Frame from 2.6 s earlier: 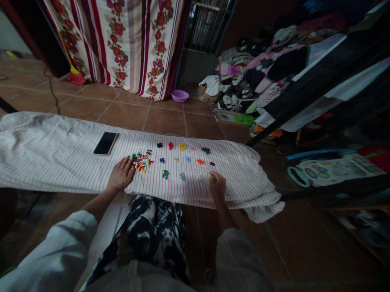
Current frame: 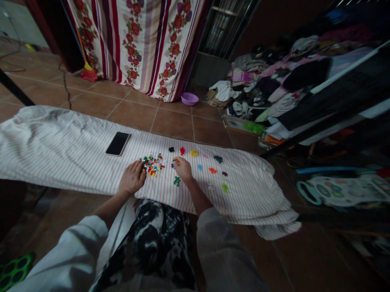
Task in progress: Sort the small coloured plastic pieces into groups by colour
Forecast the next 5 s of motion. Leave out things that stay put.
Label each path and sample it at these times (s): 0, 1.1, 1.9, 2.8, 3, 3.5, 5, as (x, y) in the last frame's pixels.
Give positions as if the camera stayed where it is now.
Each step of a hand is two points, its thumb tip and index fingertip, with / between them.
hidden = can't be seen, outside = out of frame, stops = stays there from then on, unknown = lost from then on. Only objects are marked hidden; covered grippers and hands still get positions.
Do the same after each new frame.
dark green plastic piece: (173, 161) (174, 180) (172, 182) hidden hidden hidden hidden
brown plastic piece: hidden hidden hidden hidden hidden (160, 157) (183, 161)
right hand: (176, 163)/(173, 161) (174, 182)/(172, 178) (171, 182)/(169, 181) (170, 168)/(166, 166) (167, 162)/(163, 161) (163, 159)/(160, 158) (182, 162)/(180, 161)

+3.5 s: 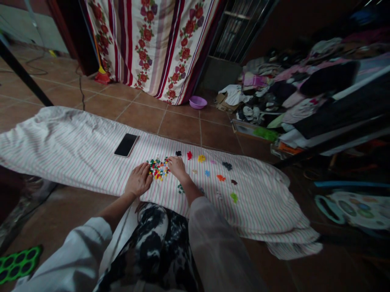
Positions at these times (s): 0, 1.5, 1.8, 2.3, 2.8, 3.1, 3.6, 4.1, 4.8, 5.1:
brown plastic piece: (166, 160) (190, 165) (213, 169) (234, 181) (233, 181) (233, 181) hidden hidden hidden hidden
right hand: (170, 162)/(166, 161) (189, 167)/(187, 165) (214, 172)/(211, 169) (239, 182)/(235, 179) (238, 184)/(233, 180) (238, 186)/(232, 180) (233, 177)/(228, 171) (188, 163)/(184, 161) (162, 163)/(162, 163) (162, 162)/(161, 163)

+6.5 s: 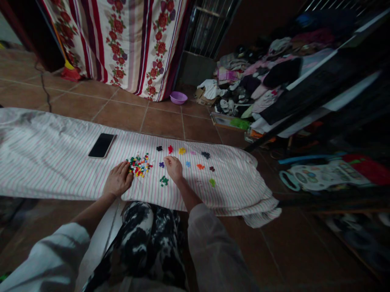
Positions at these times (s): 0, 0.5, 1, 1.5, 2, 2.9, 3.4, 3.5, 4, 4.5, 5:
brown plastic piece: (165, 159) (194, 162) (212, 169) (213, 168) (210, 167) (212, 167) hidden hidden hidden hidden hidden
right hand: (166, 160)/(164, 160) (196, 164)/(193, 162) (217, 172)/(214, 168) (216, 171)/(213, 167) (211, 170)/(208, 167) (216, 168)/(213, 165) (185, 160)/(181, 157) (177, 160)/(173, 158) (157, 162)/(154, 160) (148, 162)/(145, 161) (149, 164)/(146, 163)

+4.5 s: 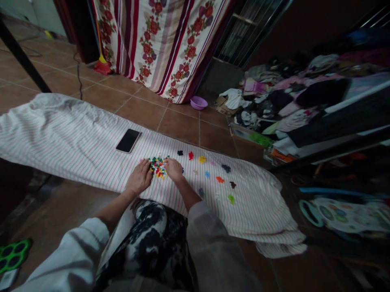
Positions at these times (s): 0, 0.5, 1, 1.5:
white plastic piece: hidden (167, 167) (162, 169) (209, 188)
left hand: (151, 173)/(152, 163) (151, 174)/(154, 165) (151, 176)/(151, 174) (150, 179)/(153, 173)
right hand: (168, 165)/(165, 163) (169, 167)/(167, 165) (163, 171)/(160, 169) (212, 193)/(208, 188)

